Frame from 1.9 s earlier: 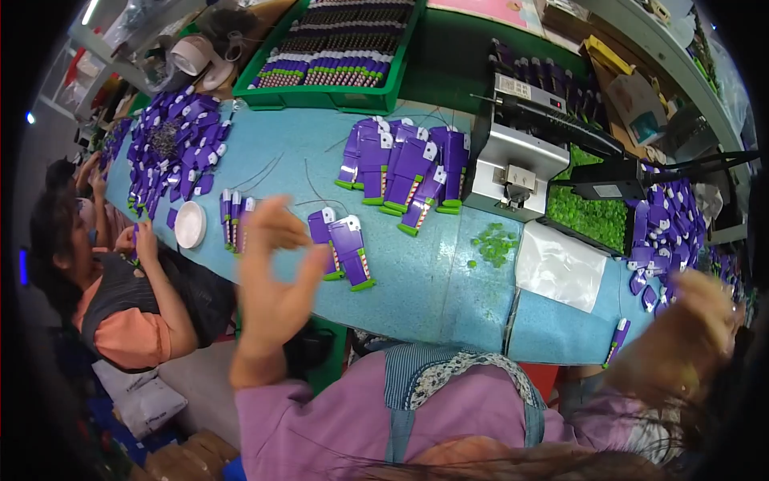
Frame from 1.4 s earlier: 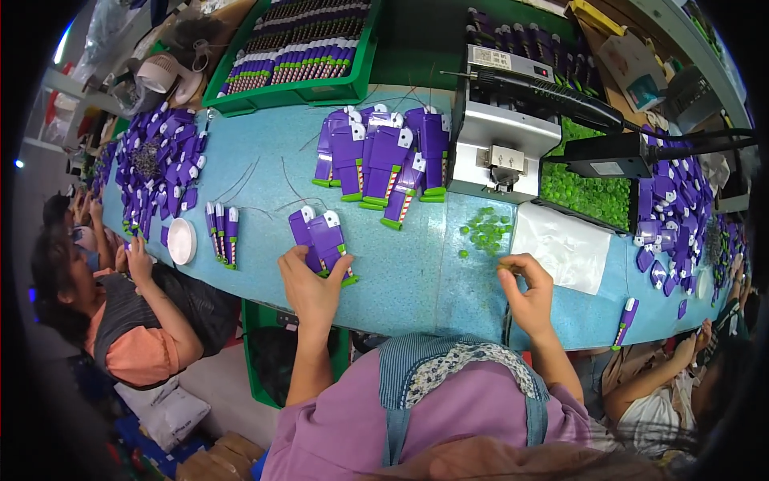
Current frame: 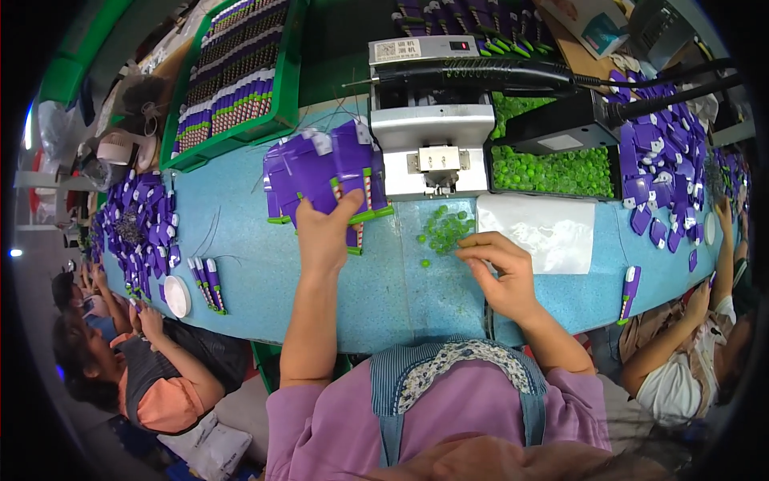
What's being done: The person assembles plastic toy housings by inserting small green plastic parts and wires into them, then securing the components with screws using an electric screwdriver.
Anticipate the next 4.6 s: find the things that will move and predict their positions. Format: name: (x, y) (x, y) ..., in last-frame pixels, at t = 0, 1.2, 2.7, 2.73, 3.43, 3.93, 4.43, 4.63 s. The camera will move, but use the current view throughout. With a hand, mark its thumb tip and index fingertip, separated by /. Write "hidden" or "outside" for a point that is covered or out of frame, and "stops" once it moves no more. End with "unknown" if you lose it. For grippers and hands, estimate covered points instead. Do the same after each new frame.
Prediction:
bunch of purple toy housings: (327, 176) (422, 244) (314, 254) (304, 250) (299, 213) (395, 246) (383, 243) (400, 247)
small green plastic cap: (460, 254) (557, 236) hidden hidden hidden hidden hidden hidden
small green plastic cap: hidden hidden hidden hidden (468, 263) (451, 294) (547, 239) (555, 234)
left hand: (360, 196)/(349, 184) (425, 267)/(433, 256) (361, 276)/(362, 254) (348, 272)/(348, 252) (344, 232)/(331, 213) (441, 290)/(429, 258) (406, 277)/(403, 255) (410, 281)/(415, 258)
right hand: (470, 262)/(464, 252) (557, 244)/(563, 234) (476, 252)/(475, 243) (476, 250)/(474, 243) (478, 270)/(467, 256) (453, 299)/(458, 284) (550, 247)/(557, 239) (559, 241)/(564, 233)

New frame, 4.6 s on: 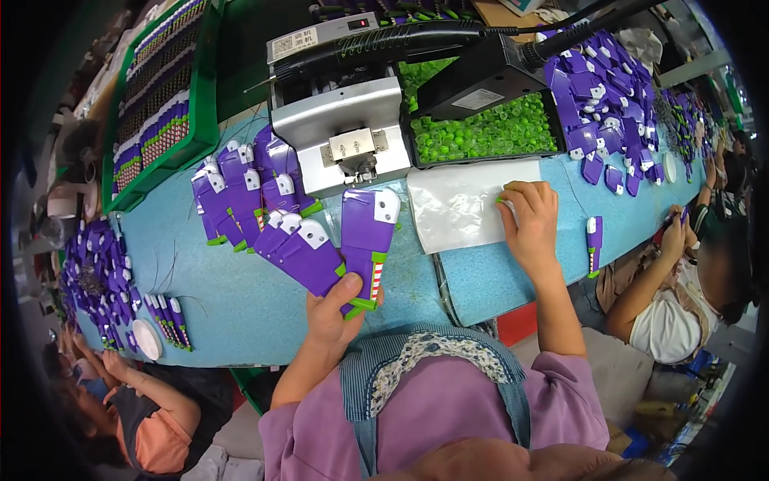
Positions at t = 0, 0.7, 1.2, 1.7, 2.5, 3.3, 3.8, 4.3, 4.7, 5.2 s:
bunch of purple toy housings: (333, 247) (344, 277) (340, 276) (256, 255) (268, 25) hidden hidden hidden hidden hidden
bunch of purple toy housings: hidden hidden hidden hidden hidden (269, 234) (354, 232) (366, 220) (368, 222) (371, 263)
small green plastic cap: (499, 200) (433, 275) (423, 284) (316, 294) hidden hidden hidden hidden hidden hidden
small green plastic cap: hidden hidden hidden hidden (415, 207) (408, 254) (399, 278) (494, 209) (496, 198) (442, 269)
left hand: (350, 280)/(352, 254) (403, 284)/(393, 281) (400, 292)/(387, 279) (304, 273)/(302, 261) (272, 22)/(253, 36) (306, 257)/(304, 253) (388, 277)/(376, 260) (378, 254)/(387, 236) (396, 266)/(391, 237) (411, 284)/(403, 263)
right hand: (504, 206)/(507, 198) (435, 281)/(435, 268) (424, 288)/(421, 278) (413, 216)/(410, 210) (418, 216)/(415, 201) (411, 261)/(410, 241) (404, 286)/(403, 268) (496, 217)/(502, 207) (500, 207)/(504, 198) (442, 278)/(443, 265)

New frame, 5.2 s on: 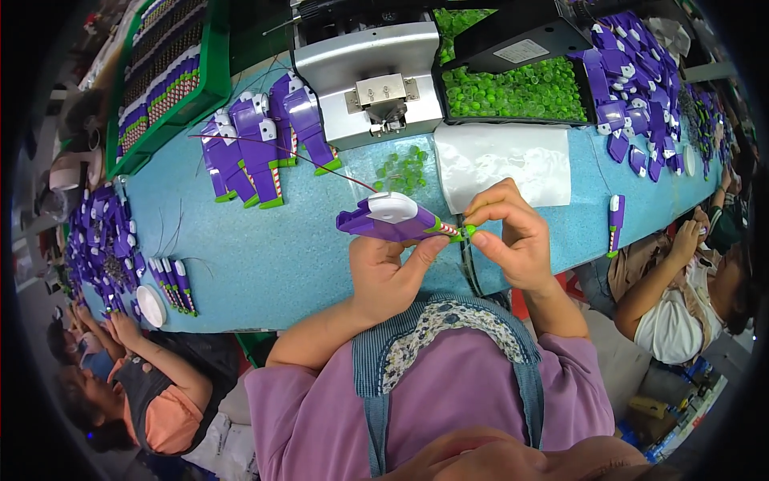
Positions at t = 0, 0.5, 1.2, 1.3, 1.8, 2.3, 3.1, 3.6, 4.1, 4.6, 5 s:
bunch of purple toy housings: (394, 219) (358, 208) (260, 166) (305, 191) (384, 195) (377, 187) (376, 221) (327, 209) (221, 167) (364, 194) (379, 192)
small green plastic cap: (470, 230) (411, 243) hidden hidden hidden hidden hidden hidden hidden hidden hidden
small green plastic cap: hidden hidden (432, 200) (430, 218) (433, 236) (529, 166) (462, 235) (399, 225) hidden hidden hidden
left hand: (436, 244)/(429, 220) (393, 241)/(383, 217) (292, 184)/(284, 175) (347, 210)/(344, 196) (423, 234)/(416, 208) (400, 227)/(398, 195) (432, 241)/(424, 222) (378, 234)/(375, 206) (254, 178)/(231, 191) (411, 227)/(408, 210) (426, 231)/(421, 209)
right hand: (470, 239)/(471, 225) (430, 237)/(433, 226) (435, 208)/(428, 195) (434, 227)/(426, 212) (436, 246)/(436, 227) (530, 174)/(537, 163) (462, 242)/(466, 228) (428, 214)/(431, 203) (434, 166)/(431, 158) (442, 230)/(438, 212) (442, 238)/(445, 219)

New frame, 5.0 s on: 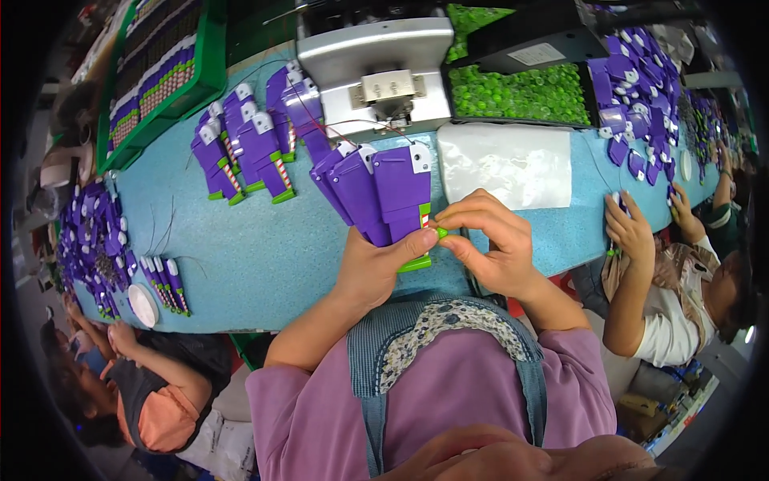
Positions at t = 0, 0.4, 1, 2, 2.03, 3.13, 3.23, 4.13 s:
bunch of purple toy housings: (380, 192) (373, 190) (361, 207) (250, 163) (254, 165) (358, 197) stops
small green plastic cap: (441, 232) (526, 164) (468, 232) hidden hidden hidden hidden hidden
small green plastic cap: hidden hidden hidden hidden hidden (424, 247) (430, 247) (506, 199)
left hand: (429, 233)/(423, 211) (392, 222)/(393, 198) (430, 234)/(422, 216) (277, 183)/(246, 189) (279, 183)/(246, 188) (413, 245)/(399, 206) (418, 245)/(405, 206) (420, 228)/(411, 214)
right hand: (444, 241)/(448, 221) (530, 172)/(534, 163) (466, 242)/(469, 225) (429, 176)/(424, 168) (433, 176)/(427, 168) (428, 256)/(429, 232) (434, 253)/(434, 234) (506, 208)/(511, 193)

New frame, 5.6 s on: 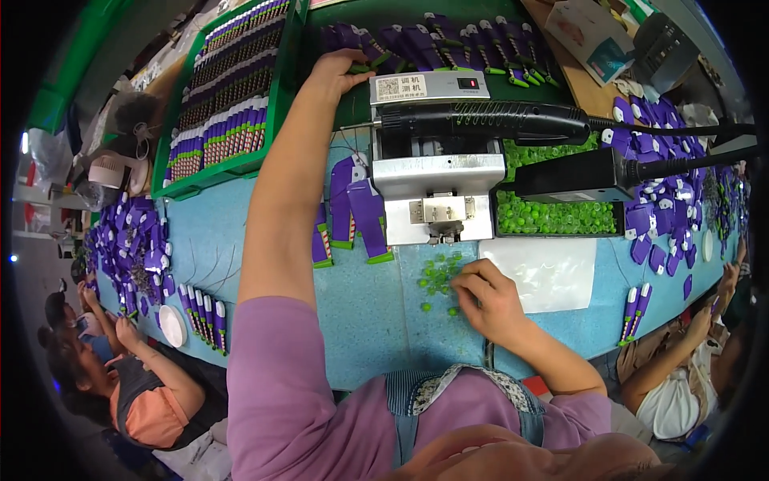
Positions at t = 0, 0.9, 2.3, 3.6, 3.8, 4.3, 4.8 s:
bunch of purple toy housings: hidden (355, 245) (448, 306) (263, 224) (381, 272) (433, 290) (436, 286)
small green plastic cap: hidden (473, 316) (519, 326) hidden hidden hidden hidden
small green plastic cap: hidden hidden hidden (472, 261) (474, 309) (474, 330) (556, 272)
left hand: (356, 53)/(359, 53) (358, 273)/(360, 272) (476, 335)/(474, 312) (295, 243)/(280, 235) (418, 310)/(418, 291) (464, 329)/(464, 305) (449, 325)/(452, 300)
right hand: (460, 293)/(457, 285) (476, 323)/(478, 310) (517, 330)/(522, 318) (476, 266)/(472, 258) (482, 314)/(475, 305) (474, 336)/(481, 322) (559, 279)/(565, 272)

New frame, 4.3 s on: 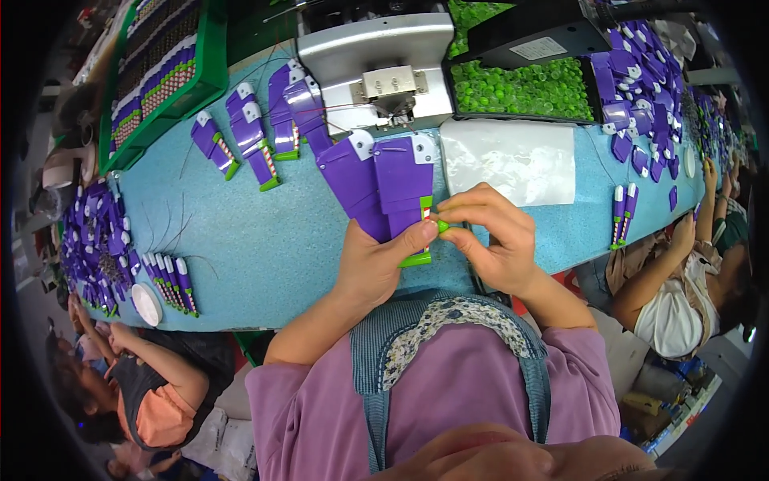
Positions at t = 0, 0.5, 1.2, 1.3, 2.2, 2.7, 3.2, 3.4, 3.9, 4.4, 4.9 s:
bunch of purple toy housings: (384, 185) (389, 182) (374, 210) (375, 210) (207, 134) (311, 187) (383, 196) (391, 193) (386, 183) (377, 200) (348, 189)
small green plastic cap: (442, 226) (528, 161) (465, 229) (463, 233) hidden hidden hidden hidden hidden hidden hidden
small green plastic cap: hidden hidden hidden hidden hidden (438, 214) (437, 237) (483, 213) (528, 163) (471, 229) (426, 232)
left hand: (429, 226)/(424, 199) (412, 225)/(411, 197) (437, 238)/(428, 218) (437, 240)/(433, 223) (239, 144)/(216, 163) (358, 221)/(355, 197) (428, 237)/(422, 208) (416, 222)/(407, 206) (420, 228)/(416, 207) (436, 234)/(427, 209) (399, 224)/(392, 200)
right hand: (444, 234)/(448, 214) (532, 168)/(538, 159) (467, 235)/(470, 222) (464, 241)/(467, 231) (430, 185)/(424, 179) (436, 225)/(429, 206) (442, 245)/(444, 224) (485, 219)/(490, 203) (533, 171)/(537, 161) (471, 238)/(473, 223) (439, 232)/(444, 224)

